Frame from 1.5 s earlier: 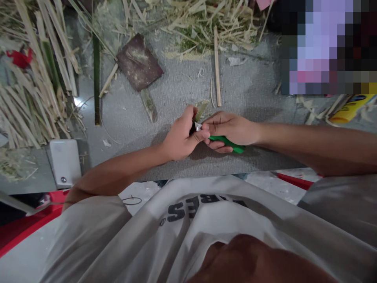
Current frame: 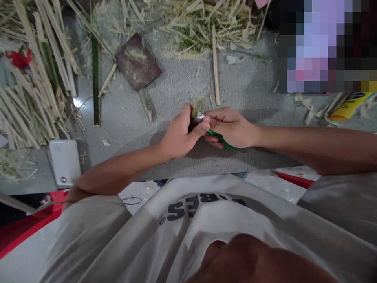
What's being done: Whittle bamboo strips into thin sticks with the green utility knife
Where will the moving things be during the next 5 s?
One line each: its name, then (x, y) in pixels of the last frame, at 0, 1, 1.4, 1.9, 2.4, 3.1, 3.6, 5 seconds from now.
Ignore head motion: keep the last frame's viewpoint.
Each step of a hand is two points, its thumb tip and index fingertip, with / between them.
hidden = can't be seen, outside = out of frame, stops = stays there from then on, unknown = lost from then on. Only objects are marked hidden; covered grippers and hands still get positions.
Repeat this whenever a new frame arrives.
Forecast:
short green bamboo strip: (196, 110) (201, 109) (203, 111) (204, 111) (203, 110) (201, 106) (204, 107) (206, 111)
left hand: (209, 130)/(194, 122) (209, 135)/(196, 120) (207, 138)/(198, 124) (210, 140)/(198, 124) (208, 138)/(198, 122) (203, 135)/(197, 119) (209, 128)/(198, 118) (207, 128)/(197, 120)
right hand: (199, 119)/(210, 133) (202, 124)/(212, 138) (200, 127)/(209, 140) (200, 127)/(211, 138) (200, 129)/(211, 140) (196, 117)/(207, 132) (194, 125)/(209, 134) (193, 123)/(206, 137)

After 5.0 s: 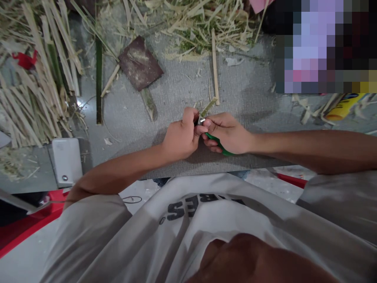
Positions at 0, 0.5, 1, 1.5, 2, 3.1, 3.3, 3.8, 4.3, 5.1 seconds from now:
green utility knife: (214, 139) (219, 137) (223, 134) (220, 132) (222, 136) (225, 117) (225, 123) (228, 124) (227, 127) (223, 133)
short green bamboo strip: (206, 111) (205, 111) (204, 109) (204, 107) (205, 110) (204, 104) (204, 102) (206, 101) (206, 103) (205, 105)
left hand: (208, 127)/(197, 120) (205, 127)/(197, 119) (205, 129)/(197, 117) (204, 124)/(195, 116) (210, 132)/(197, 119) (197, 123)/(198, 119) (200, 121)/(197, 118) (201, 119)/(198, 120) unknown
right hand: (194, 121)/(206, 135) (190, 125)/(206, 137) (191, 126)/(209, 136) (201, 113)/(209, 130) (195, 125)/(210, 135) (213, 91)/(214, 113) (213, 102)/(213, 124) (205, 113)/(215, 130) (202, 113)/(215, 129) (201, 125)/(212, 136)

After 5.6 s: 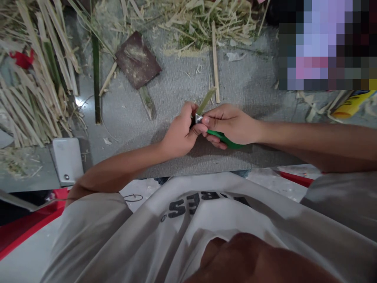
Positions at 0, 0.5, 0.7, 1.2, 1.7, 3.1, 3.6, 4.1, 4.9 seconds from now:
left hand: (206, 133)/(197, 118) (204, 130)/(198, 118) (206, 131)/(196, 118) (205, 127)/(194, 117) (206, 133)/(198, 119) (208, 126)/(200, 116) (209, 128)/(201, 118) (209, 124)/(197, 117) (209, 129)/(196, 120)
right hand: (197, 121)/(207, 135) (197, 122)/(206, 135) (197, 120)/(208, 133) (193, 119)/(207, 132) (193, 129)/(209, 137) (190, 122)/(206, 134) (193, 125)/(209, 135) (200, 117)/(208, 131) (194, 127)/(209, 136)

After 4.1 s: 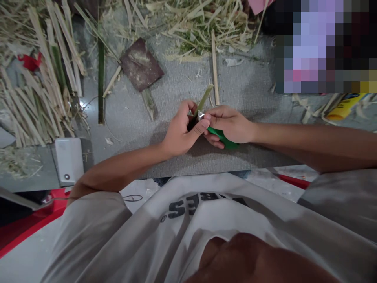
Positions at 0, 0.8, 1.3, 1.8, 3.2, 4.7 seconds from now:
left hand: (209, 124)/(198, 118) (209, 129)/(197, 121) (204, 134)/(197, 117) (206, 131)/(195, 122) stops
right hand: (201, 117)/(209, 132) (195, 127)/(209, 136) (198, 123)/(208, 135) (201, 118)/(207, 133) (200, 118)/(209, 133) (197, 123)/(210, 134)

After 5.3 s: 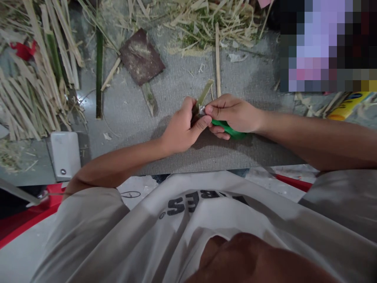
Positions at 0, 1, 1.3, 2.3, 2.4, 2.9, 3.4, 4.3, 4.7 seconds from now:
green utility knife: (222, 124) (231, 101) (222, 128) (220, 131) (220, 131) (224, 128) (220, 131) (216, 132) (221, 128)
short green bamboo strip: (201, 97) (207, 91) (208, 92) (210, 94) (210, 95) (209, 95) (206, 92) stops
left hand: (210, 122)/(196, 114) (201, 111)/(197, 110) (202, 113)/(197, 114) (207, 123)/(198, 115) (207, 123)/(199, 115) (206, 122)/(200, 116) (205, 118)/(199, 115) (200, 111)/(196, 114) (203, 117)/(197, 115)
right hand: (203, 109)/(214, 124) (228, 65)/(222, 92) (199, 117)/(211, 129) (199, 116)/(211, 128) (200, 116)/(211, 129) (199, 120)/(209, 130) (199, 114)/(206, 128) (192, 104)/(204, 122) (191, 111)/(206, 126)

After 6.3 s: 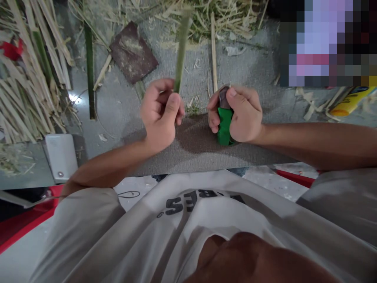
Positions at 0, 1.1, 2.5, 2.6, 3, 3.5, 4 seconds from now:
green utility knife: (225, 116) (223, 132) (218, 134) stops
short green bamboo strip: (181, 55) (212, 98) (208, 96) (208, 96) (209, 99) (206, 96) (210, 97)
left hand: (180, 93)/(183, 90) (212, 137)/(198, 121) (208, 132)/(193, 119) (207, 131)/(193, 120) (209, 134)/(195, 121) (206, 131)/(194, 120) (206, 134)/(196, 119)
right hand: (222, 83)/(212, 108) (198, 126)/(210, 139) (194, 122)/(207, 135) (195, 120)/(206, 134) (195, 128)/(209, 139) (197, 119)/(208, 134) (194, 127)/(208, 137)

